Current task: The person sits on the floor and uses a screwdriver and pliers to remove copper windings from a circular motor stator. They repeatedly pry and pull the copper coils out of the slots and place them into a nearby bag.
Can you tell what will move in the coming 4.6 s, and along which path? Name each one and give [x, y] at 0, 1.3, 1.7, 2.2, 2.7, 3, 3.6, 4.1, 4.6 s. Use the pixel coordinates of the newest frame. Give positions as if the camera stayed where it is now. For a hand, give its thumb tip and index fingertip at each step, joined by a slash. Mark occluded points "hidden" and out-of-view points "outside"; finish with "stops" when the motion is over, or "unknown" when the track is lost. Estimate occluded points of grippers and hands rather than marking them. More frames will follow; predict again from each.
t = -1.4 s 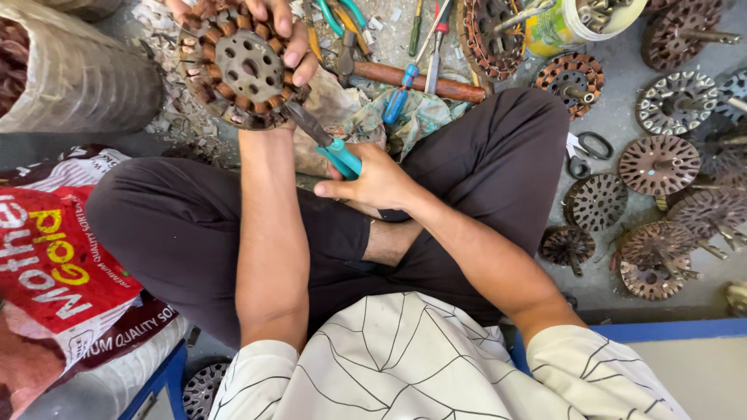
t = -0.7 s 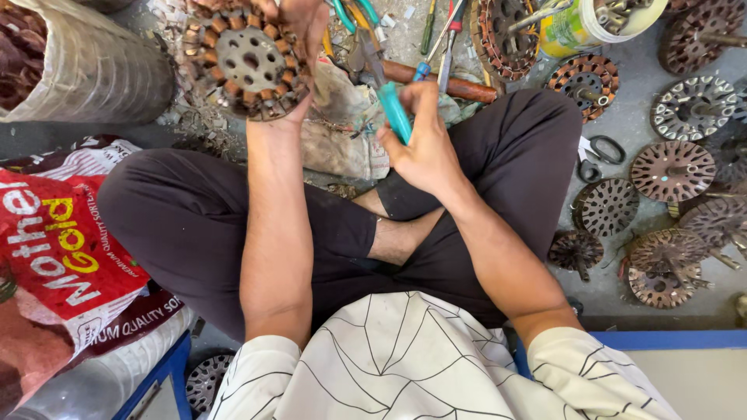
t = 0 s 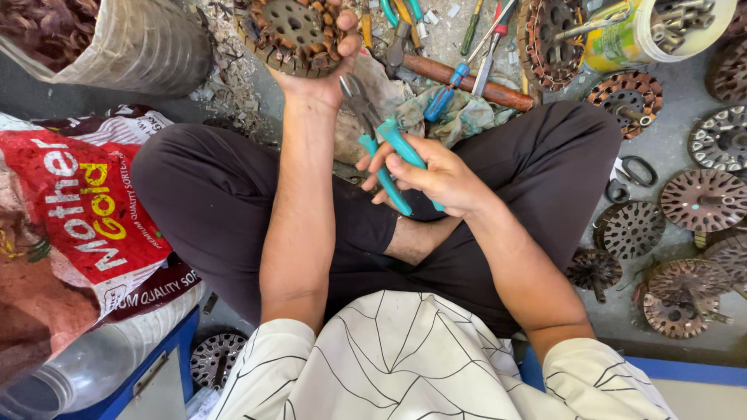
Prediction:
circular motor stator with copper windings: [292, 28] [284, 47] [300, 63] [314, 52] [285, 31] [295, 36] [304, 41] [274, 48] [289, 80]
teal-handled side cutters: [376, 131] [361, 149] [357, 161] [364, 146] [365, 139] [380, 125] [365, 144] [357, 151] [363, 167]
left hand: [268, 8]/outside [282, 11]/[312, 22] [269, 30]/[348, 36] [325, 9]/[363, 39] [257, 18]/outside [261, 17]/[306, 10] [303, 19]/[344, 8] [255, 11]/[285, 0] [293, 39]/[342, 60]
right hand: [389, 159]/[373, 168] [367, 182]/[361, 184] [371, 182]/[356, 199] [370, 172]/[362, 184] [375, 172]/[359, 179] [382, 156]/[377, 156] [396, 154]/[392, 190] [389, 176]/[368, 200] [384, 186]/[369, 209]

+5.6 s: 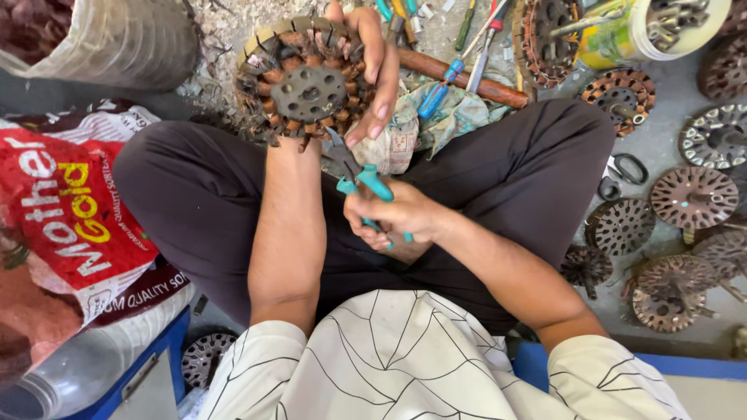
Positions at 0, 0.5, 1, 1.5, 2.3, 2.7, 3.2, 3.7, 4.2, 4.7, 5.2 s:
circular motor stator with copper windings: [303, 84] [300, 63] [299, 29] [292, 29] [319, 34] [317, 41] [301, 39] [325, 51] [311, 37] [311, 44] [301, 35]
teal-handled side cutters: [353, 175] [354, 164] [356, 163] [374, 129] [377, 131] [376, 132] [375, 129] [383, 136] [376, 130] [373, 128] [368, 126]
left hand: [339, 3]/[370, 71] outside/[372, 11] [264, 5]/outside outside outside outside outside [287, 16]/outside outside outside outside
right hand: [350, 202]/[356, 224] [337, 197]/[356, 191] [360, 182]/[384, 179] [379, 160]/[371, 152] [380, 161]/[366, 155] [379, 162]/[370, 156] [381, 159]/[377, 151] [389, 163]/[382, 159] [383, 156]/[377, 148] [360, 163]/[379, 163] [357, 159]/[372, 162]

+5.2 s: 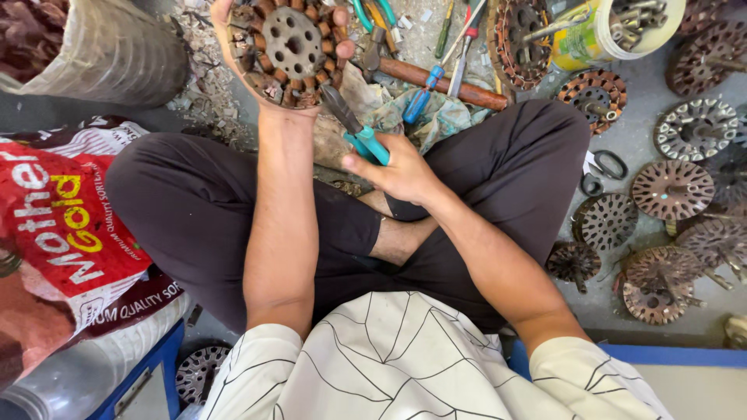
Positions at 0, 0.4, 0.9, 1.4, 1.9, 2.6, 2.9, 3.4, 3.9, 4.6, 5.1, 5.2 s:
circular motor stator with copper windings: [287, 45] [280, 44] [267, 45] [261, 42] [268, 44] [264, 55] [255, 51] [254, 70] [264, 72] [289, 51] [274, 49] [272, 48]
teal-handled side cutters: [356, 132] [353, 131] [357, 119] [354, 125] [338, 150] [338, 148] [337, 154] [332, 164] [333, 168] [341, 154] [353, 128] [356, 127]
left hand: outside [235, 13]/outside [256, 15]/[290, 4] [225, 27]/outside [261, 25]/[298, 17] [261, 23]/[284, 4] [241, 18]/outside [235, 20]/[271, 26] [255, 23]/[283, 34] [262, 2]/[317, 11] [260, 19]/[291, 13] [256, 21]/[288, 17]
right hand: [346, 163]/[361, 166] [364, 148]/[364, 167] [364, 161]/[349, 152] [364, 154]/[346, 157] [364, 170]/[340, 183] [346, 185]/[335, 180] [367, 176]/[346, 194] [363, 184]/[342, 204] [345, 191]/[341, 205] [327, 199]/[340, 201] [367, 161]/[355, 160] [366, 156]/[355, 156]

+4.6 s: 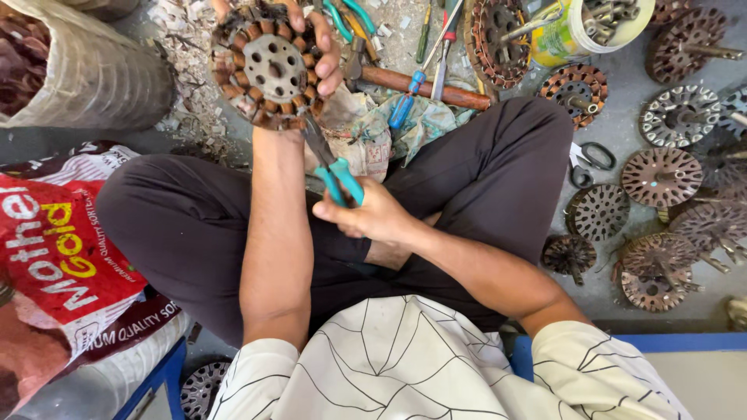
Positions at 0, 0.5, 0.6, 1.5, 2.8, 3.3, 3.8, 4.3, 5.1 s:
circular motor stator with copper windings: [270, 68] [257, 65] [254, 65] [274, 72] [236, 98] [239, 64] [260, 56] [252, 44] [252, 37]
teal-handled side cutters: [328, 163] [330, 139] [333, 137] [346, 139] [322, 163] [358, 108] [405, 47] [397, 52] [397, 52]
teal-handled long-nose pliers: [345, 14] [345, 14] [345, 14] [345, 14] [345, 14] [345, 14] [345, 14] outside outside
left hand: [240, 22]/[294, 27] [241, 37]/[270, 30] [237, 40]/[268, 34] [222, 31]/[287, 31] [222, 35]/[266, 37] [213, 39]/[253, 18] [182, 50]/[237, 19] [177, 34]/[225, 7] [183, 30]/outside
right hand: [318, 209]/[331, 210] [354, 169]/[343, 169] [353, 165]/[342, 165] [356, 164]/[372, 166] [365, 190]/[357, 209] [369, 143]/[370, 150] [386, 94]/[406, 69] [334, 35]/[344, 14] [357, 10]/[379, 25]

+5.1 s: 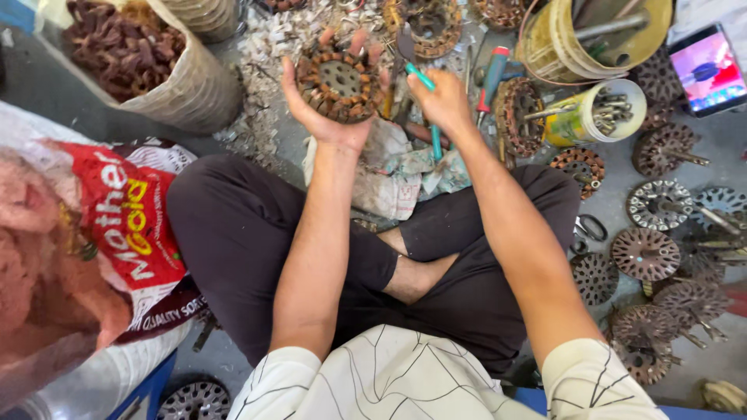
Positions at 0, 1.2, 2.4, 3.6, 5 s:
circular motor stator with copper windings: [337, 81] [348, 94] [342, 91] [339, 86] [339, 84]
teal-handled long-nose pliers: [410, 64] [421, 105] [626, 84] [446, 155] [419, 158]
left hand: [284, 65]/[328, 35] [302, 67]/[345, 54] [288, 67]/[341, 50] [280, 67]/[337, 39] [275, 67]/[338, 45]
right hand: [410, 78]/[424, 92] [400, 123]/[412, 125] [533, 114]/[506, 126] [403, 179]/[400, 192] [403, 186]/[389, 204]

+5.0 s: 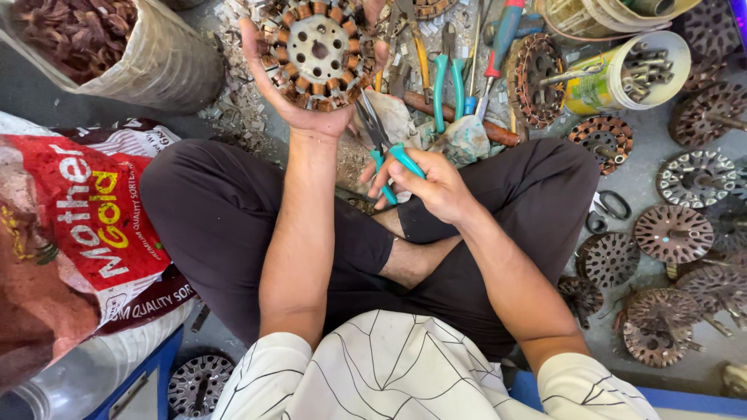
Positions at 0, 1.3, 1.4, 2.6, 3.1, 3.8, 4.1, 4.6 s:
circular motor stator with copper windings: [317, 51] [338, 58] [344, 58] [320, 60] [338, 62] [319, 53] [333, 58] [313, 66]
teal-handled long-nose pliers: [384, 148] [375, 156] [378, 153] [386, 158] [392, 146] [379, 152] [389, 143] [372, 169]
left hand: [243, 34]/[312, 3] [277, 7]/[368, 16] [283, 11]/outside [255, 19]/[325, 10] [268, 34]/outside [287, 37]/[344, 9] [255, 23]/outside [283, 38]/[312, 7]
right hand: [395, 166]/[382, 185] [388, 162]/[376, 198] [392, 161]/[378, 192] [400, 170]/[390, 203] [414, 144]/[420, 191] [392, 166]/[379, 196] [408, 147]/[404, 187] [399, 171]/[392, 217]

